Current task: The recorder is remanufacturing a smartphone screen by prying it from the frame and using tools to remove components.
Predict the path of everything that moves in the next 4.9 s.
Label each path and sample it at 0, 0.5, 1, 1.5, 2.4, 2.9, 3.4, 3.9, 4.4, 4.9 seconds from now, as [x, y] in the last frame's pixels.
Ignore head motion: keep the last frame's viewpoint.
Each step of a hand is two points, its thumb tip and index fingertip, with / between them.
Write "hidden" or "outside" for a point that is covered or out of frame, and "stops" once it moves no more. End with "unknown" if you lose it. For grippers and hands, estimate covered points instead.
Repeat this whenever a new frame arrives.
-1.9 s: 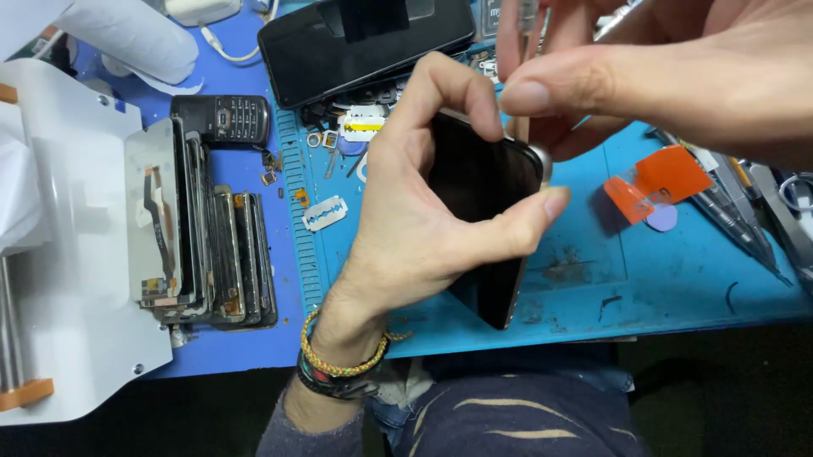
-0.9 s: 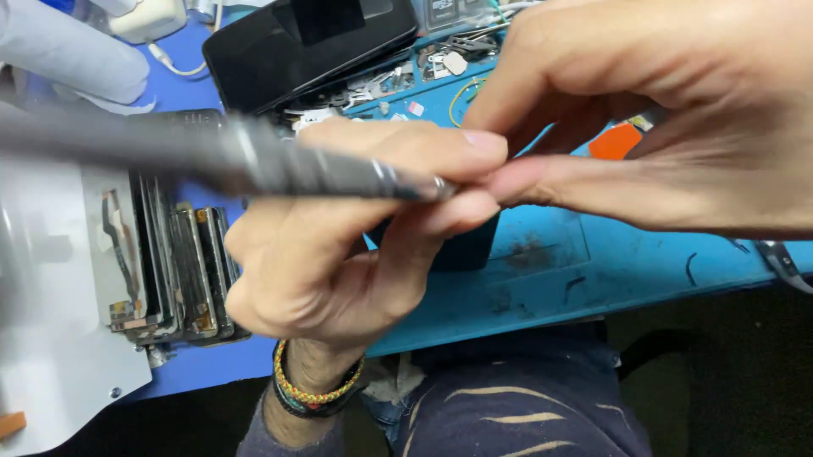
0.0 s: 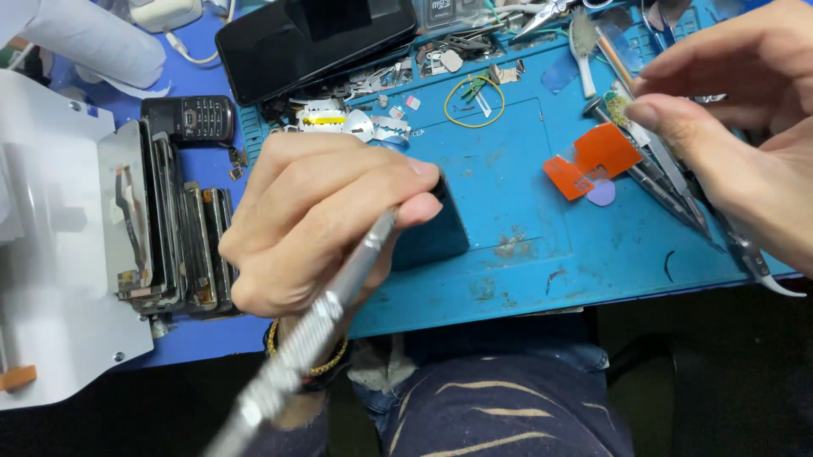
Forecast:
silver smartphone with black screen: [432, 234] [422, 231] [290, 262] [330, 235] [366, 205] [379, 222] [388, 218] [372, 213] [350, 243] [350, 260]
metal pry spatula: [292, 362] [253, 393] outside outside [230, 448] [236, 424] [241, 408] [195, 417] [197, 381] [219, 343]
orange plastic card: [592, 161] [592, 161] [573, 208] [509, 249] [484, 201] [527, 176] [546, 219] [541, 234] [517, 232] [510, 203]
left hand: [445, 184]/[418, 164] [439, 196]/[411, 181] [208, 336]/[217, 285] [339, 292]/[302, 260] [378, 240]/[344, 219] [378, 233]/[351, 215] [385, 218]/[355, 199] [369, 203]/[333, 187] [333, 200]/[302, 184] [352, 198]/[321, 188]
right hand: [647, 102]/[673, 57] [596, 160]/[623, 88] [591, 198]/[549, 165] [487, 208]/[497, 204] [461, 190]/[461, 174] [542, 136]/[520, 110] [536, 207]/[569, 147] [545, 263]/[524, 225] [509, 251]/[494, 223] [469, 189]/[484, 172]

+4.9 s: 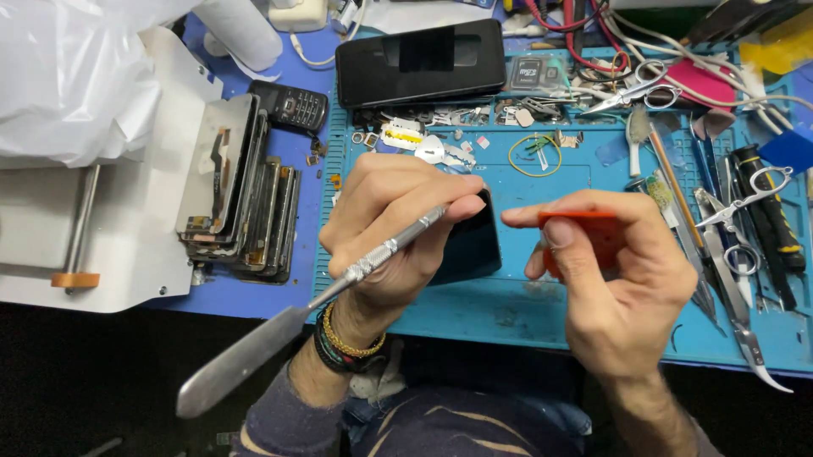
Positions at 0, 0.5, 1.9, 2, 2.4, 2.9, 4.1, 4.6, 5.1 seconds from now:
silver smartphone with black screen: [465, 241] [471, 253] [481, 253] [481, 253] [482, 253] stops
metal pry spatula: [349, 275] [389, 315] [423, 327] [420, 327] [421, 326] [449, 332] [429, 304] [409, 318] [403, 322]
orange plastic card: [588, 237] [563, 229] [567, 226] [568, 224] [573, 224] [565, 238] [562, 259] [567, 256] [568, 246]
left hand: [480, 197]/[465, 182] [499, 211]/[481, 195] [516, 223]/[495, 197] [516, 223]/[495, 196] [518, 222]/[496, 198] [521, 221]/[499, 197] [517, 212]/[498, 190] stops
right hand: [557, 219]/[570, 210] [547, 215]/[534, 210] [532, 208]/[539, 206] [531, 209]/[538, 206] [533, 205]/[548, 199] [524, 205]/[539, 206] [518, 218]/[538, 210] [516, 211]/[534, 206] [518, 207]/[531, 205]

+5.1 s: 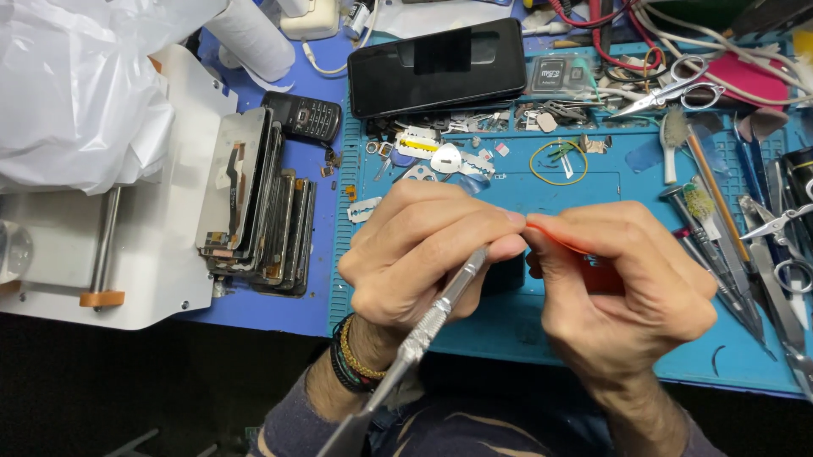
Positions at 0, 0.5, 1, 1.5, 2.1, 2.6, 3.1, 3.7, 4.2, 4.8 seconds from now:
silver smartphone with black screen: [503, 270] [503, 268] [503, 266] [512, 257] [512, 259] [503, 259] [500, 263] [516, 256] stops
metal pry spatula: [413, 347] [415, 354] [403, 350] [357, 308] [380, 324] [382, 301] [376, 297] [332, 314] [343, 329] [347, 324]
orange plastic card: [591, 263] [584, 275] [581, 283] [582, 291] [600, 255] [588, 271] [579, 289] [586, 282] [595, 273] [584, 284]
right hand: [536, 219]/[551, 218] [533, 229]/[551, 229] [530, 242]/[548, 239] [533, 252]/[548, 250] [540, 207]/[562, 205] [531, 228]/[546, 222] [527, 249]/[540, 246] [534, 235]/[553, 236] [537, 221]/[559, 220] [535, 232]/[554, 234]

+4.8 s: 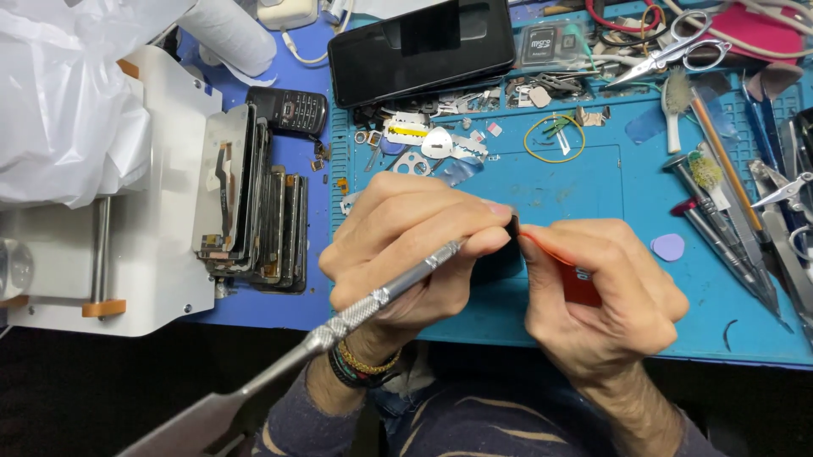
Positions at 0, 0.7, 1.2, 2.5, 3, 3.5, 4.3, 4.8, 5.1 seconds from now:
silver smartphone with black screen: [494, 259] [487, 264] [486, 260] [496, 247] [494, 244] [474, 237] [476, 251] [475, 249] [470, 246]
metal pry spatula: [323, 338] [347, 297] [354, 294] [274, 300] [265, 265] [246, 180] [268, 193] [326, 234] [314, 246]
orange plastic card: [577, 275] [571, 267] [561, 282] [576, 288] [567, 296] [564, 300] [566, 286] [572, 237] [571, 241]
left hand: [506, 218]/[491, 209] [498, 216]/[482, 208] [493, 209]/[481, 203] [498, 204]/[479, 193] [495, 193]/[485, 186] [468, 166]/[459, 171] [471, 176]/[466, 177] [480, 191]/[470, 189] [480, 195]/[469, 188]
right hand: [524, 223]/[542, 225] [519, 210]/[539, 209] [520, 231]/[534, 233] [537, 247]/[549, 246] [538, 263]/[545, 259] [536, 271]/[541, 270] [528, 245]/[536, 244] [511, 184]/[530, 193] [510, 197]/[529, 195]

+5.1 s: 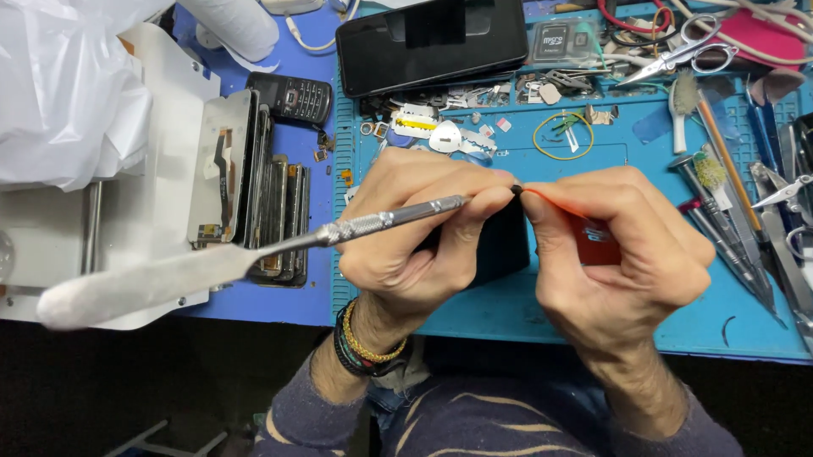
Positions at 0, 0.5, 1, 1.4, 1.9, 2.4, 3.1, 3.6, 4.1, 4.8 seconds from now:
metal pry spatula: [330, 234] [344, 253] [357, 243] [354, 223] [358, 240] [328, 218] [302, 231] [323, 240] [335, 238] [351, 243]
orange plastic card: [592, 235] [601, 229] [596, 250] [583, 268] [592, 264] [579, 264] [585, 243] [590, 248] [593, 227] [594, 213]
left hand: [506, 185]/[496, 177] [514, 193]/[504, 185] [514, 187]/[504, 179] [504, 173]/[499, 172] [521, 190]/[510, 182] [501, 164]/[496, 166] [504, 174]/[496, 171] [506, 179]/[495, 174] [511, 180]/[499, 175] [516, 185]/[505, 177]
right hand: [530, 189]/[551, 187] [531, 177]/[552, 182] [539, 199]/[557, 197] [529, 223]/[544, 218] [536, 208]/[554, 207] [535, 223]/[549, 223] [535, 186]/[551, 193] [538, 192]/[558, 194] [537, 173]/[558, 170] [538, 191]/[539, 177]

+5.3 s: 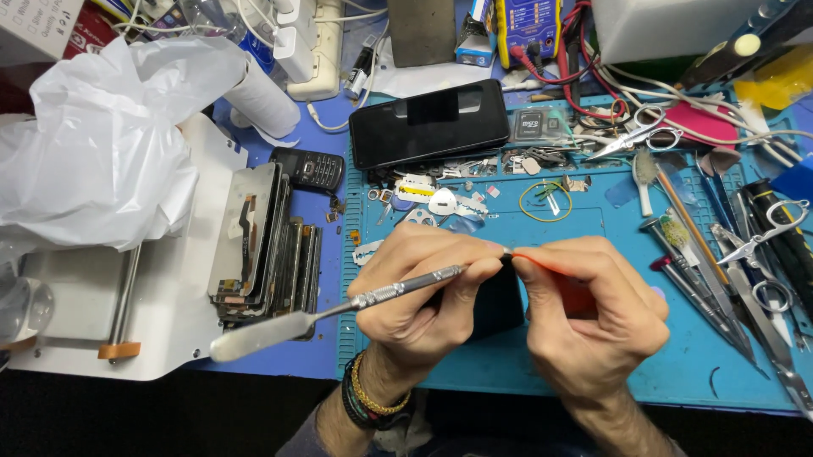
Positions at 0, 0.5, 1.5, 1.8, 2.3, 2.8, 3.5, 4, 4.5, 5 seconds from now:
silver smartphone with black screen: [494, 302] [494, 295] [496, 301] [500, 298] [498, 304] [497, 307] [520, 291] [483, 296] [420, 305] [423, 302]
metal pry spatula: [360, 302] [351, 308] [366, 301] [356, 298] [378, 300] [371, 310] [340, 308] [259, 321] [195, 274] [192, 262]
orange plastic card: [572, 292] [569, 277] [577, 307] [580, 298] [577, 319] [580, 318] [638, 329] [676, 335] stops
left hand: [496, 254]/[488, 246] [499, 255]/[487, 246] [505, 256]/[493, 251] [505, 252]/[495, 248] [506, 257]/[497, 252] [503, 261]/[495, 253] [511, 249]/[500, 243] [458, 267]/[453, 256] [337, 279]/[364, 274] [345, 264]/[376, 265]
right hand: [520, 251]/[533, 250] [527, 246]/[536, 240] [528, 268]/[537, 269] [532, 263]/[542, 264] [528, 283]/[535, 282] [529, 278]/[537, 276] [674, 283]/[666, 254] [631, 322]/[642, 291] [471, 331]/[473, 306] [474, 330]/[477, 304]

